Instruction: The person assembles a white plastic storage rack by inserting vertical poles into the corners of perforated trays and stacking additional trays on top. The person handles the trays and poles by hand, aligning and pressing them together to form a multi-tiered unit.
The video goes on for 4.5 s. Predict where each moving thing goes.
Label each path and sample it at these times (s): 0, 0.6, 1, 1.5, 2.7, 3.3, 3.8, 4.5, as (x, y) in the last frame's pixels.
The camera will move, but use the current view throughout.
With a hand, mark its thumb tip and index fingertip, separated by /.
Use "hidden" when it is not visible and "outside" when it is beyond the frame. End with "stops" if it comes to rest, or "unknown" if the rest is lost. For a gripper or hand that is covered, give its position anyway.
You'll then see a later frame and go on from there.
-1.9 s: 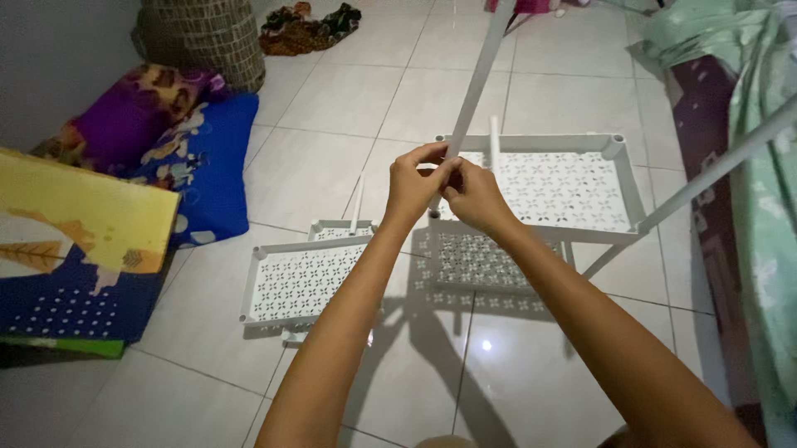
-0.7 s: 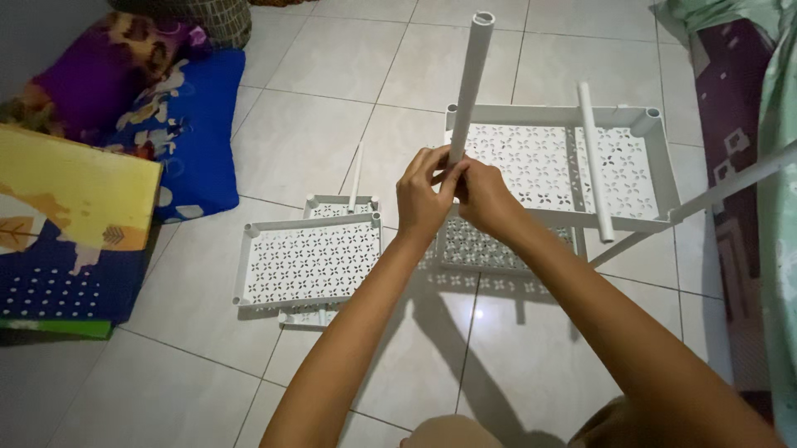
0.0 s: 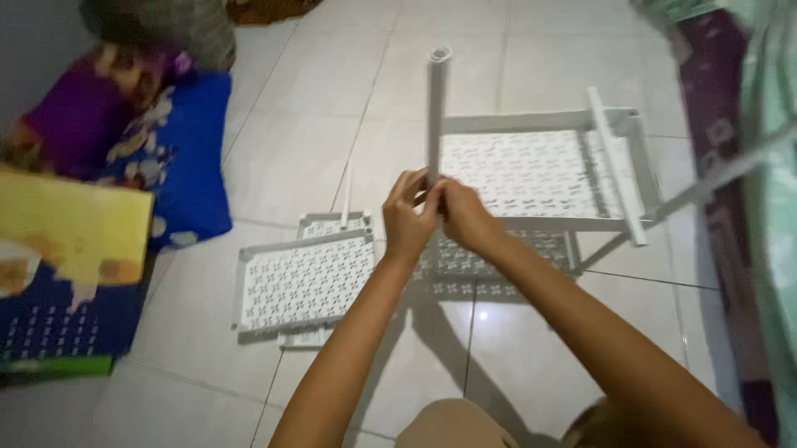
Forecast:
white plastic storage rack: (536, 193) (550, 182) (528, 186) (517, 178) (531, 179) (506, 187) (480, 177) (497, 169)
white plastic pole: (436, 134) (783, 31) stops
white plastic pole: (615, 165) (615, 165) (604, 147) (579, 131) (572, 89) (601, 35) (534, 195) (488, 182)
left hand: (441, 180)/(435, 170) (548, 205)/(553, 167) (575, 219)/(586, 205) (553, 204)/(568, 194) (682, 181)/(679, 155) (601, 206)/(603, 188) (496, 181)/(501, 157) (465, 171)/(449, 159)
right hand: (440, 206)/(428, 192) (556, 186)/(560, 168) (605, 195)/(615, 176) (577, 193)/(600, 162) (619, 52)/(624, 62) (667, 61)/(664, 50) (592, 208)/(569, 190) (560, 201)/(552, 195)

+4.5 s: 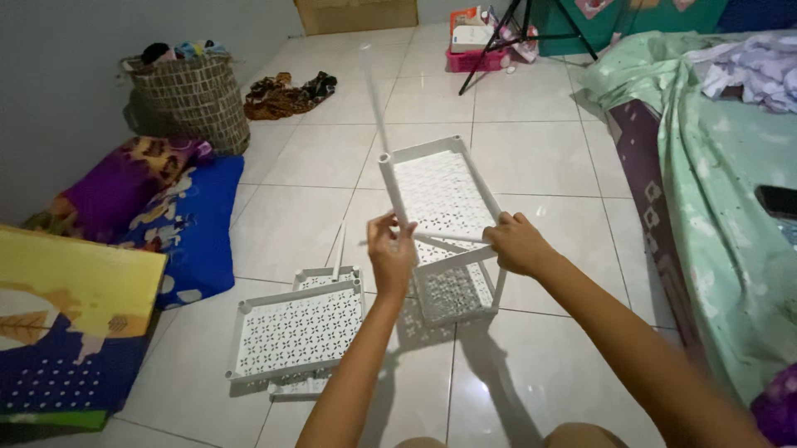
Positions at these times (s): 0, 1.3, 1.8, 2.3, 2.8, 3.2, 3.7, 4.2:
white plastic storage rack: (442, 224) (503, 253) stops
white plastic pole: (442, 238) (498, 182) (461, 177) (414, 200) (408, 201) (405, 206) stops
left hand: (414, 225)/(402, 218) (438, 293)/(437, 281) (432, 283)/(411, 256) (422, 240)/(416, 215) (416, 214)/(422, 205) (410, 213)/(416, 211) stops
right hand: (500, 250)/(493, 244) (473, 221)/(473, 223) (431, 236)/(433, 232) (421, 252)/(414, 237) (423, 261)/(421, 255) (418, 259)/(412, 251) stops

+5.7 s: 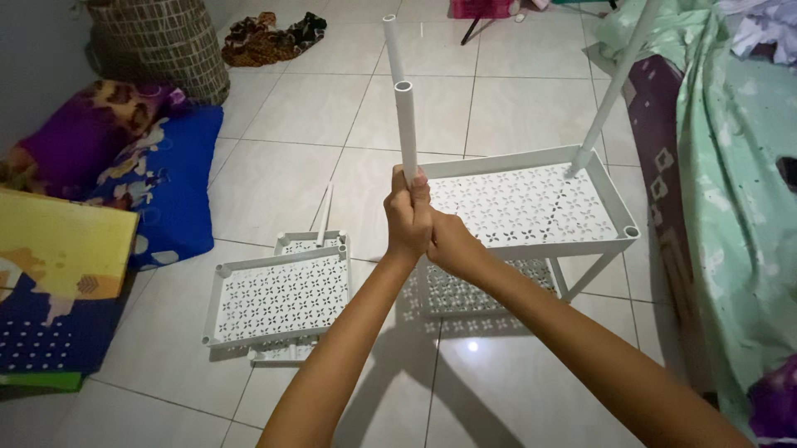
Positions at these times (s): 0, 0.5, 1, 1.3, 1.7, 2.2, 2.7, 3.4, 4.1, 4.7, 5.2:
white plastic storage rack: (517, 230) (519, 229) (526, 233) (536, 231) (538, 232) (535, 230) (539, 228) (532, 222) (522, 226) stops
white plastic pole: (410, 164) (412, 163) (412, 164) (421, 161) (423, 156) (425, 153) (424, 153) (422, 153) (418, 178) stops
left hand: (418, 173)/(424, 182) (421, 174)/(425, 178) (436, 166)/(428, 197) (445, 166)/(435, 197) (449, 162)/(436, 197) (448, 170)/(442, 198) (448, 172)/(445, 194) (440, 184)/(436, 198) (356, 248)/(327, 218) (300, 260)/(268, 243) (310, 243)/(300, 229)
right hand: (425, 233)/(418, 228) (425, 238)/(419, 229) (425, 228)/(419, 215) (429, 233)/(426, 225) (434, 236)/(436, 230) (441, 246)/(439, 242) (440, 242)/(433, 230) (427, 237)/(428, 228) (362, 283)/(385, 229) (309, 270)/(317, 223) (321, 245)/(316, 220)

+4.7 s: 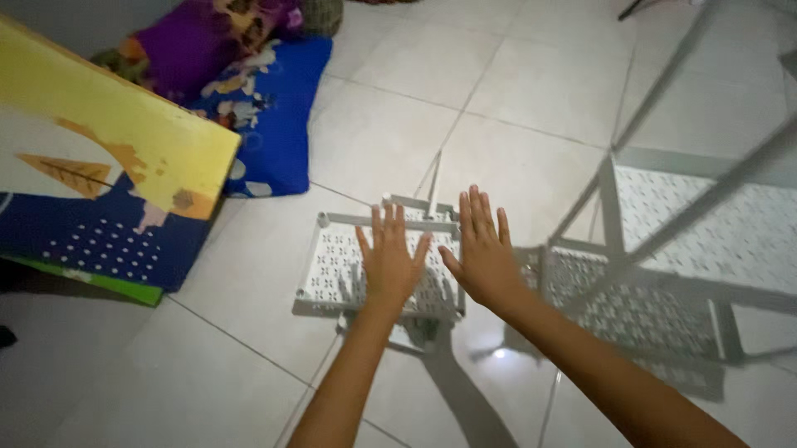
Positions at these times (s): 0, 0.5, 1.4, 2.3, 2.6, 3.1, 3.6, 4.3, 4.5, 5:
white plastic pole: (435, 184) (435, 184) (424, 184) (504, 125) (561, 94) outside outside outside outside outside
left hand: (430, 233)/(397, 204) (429, 212)/(418, 192) (437, 206)/(436, 203) (499, 211)/(488, 192) (553, 203)/(542, 179) (783, 296)/(770, 255) outside outside outside outside
right hand: (441, 249)/(467, 196) (438, 216)/(438, 187) (442, 241)/(438, 237) (505, 201)/(503, 185) (564, 193)/(563, 174) outside outside outside outside outside

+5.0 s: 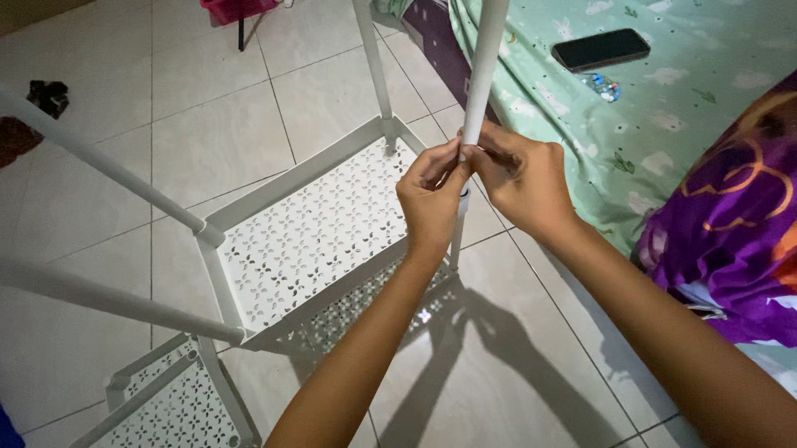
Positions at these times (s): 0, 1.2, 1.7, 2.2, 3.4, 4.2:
white plastic pole: (481, 77) (479, 63) (485, 72) (485, 78) (500, 81) (500, 98)
left hand: (469, 158)/(464, 142) (466, 168)/(462, 153) (472, 170)/(468, 161) (474, 168)/(471, 164) (481, 176)/(476, 183) (481, 188)/(474, 189)
right hand: (470, 152)/(467, 127) (467, 158)/(470, 130) (470, 164)/(475, 141) (468, 162)/(474, 149) (479, 169)/(477, 151) (473, 180)/(480, 176)

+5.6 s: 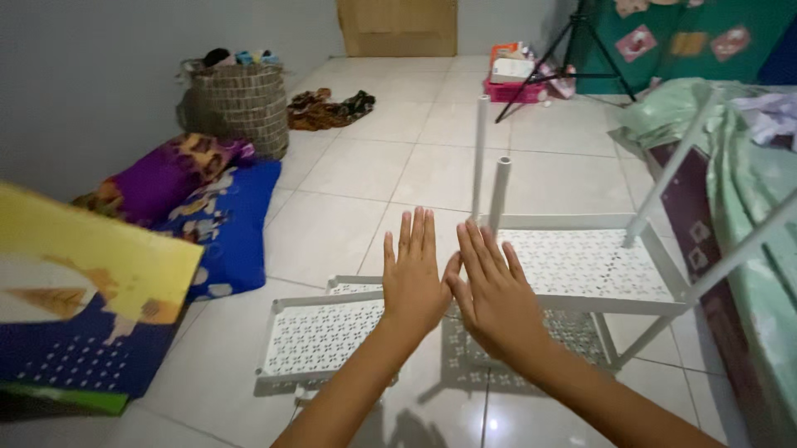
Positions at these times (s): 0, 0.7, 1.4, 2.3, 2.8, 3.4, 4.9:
white perforated tray: (326, 336) (326, 336) (326, 336) (327, 301) (299, 210) hidden outside
left hand: (460, 255)/(424, 212) (348, 249)/(306, 222) (320, 324)/(285, 300) (257, 341)/(249, 319) (204, 301)/(184, 265) (235, 135)/(215, 79) (518, 77)/(488, 34)
right hand: (452, 278)/(465, 231) (358, 243)/(376, 200) (360, 307)/(367, 270) (405, 313)/(406, 283) (423, 244)/(419, 206) (752, 24)/outside outside

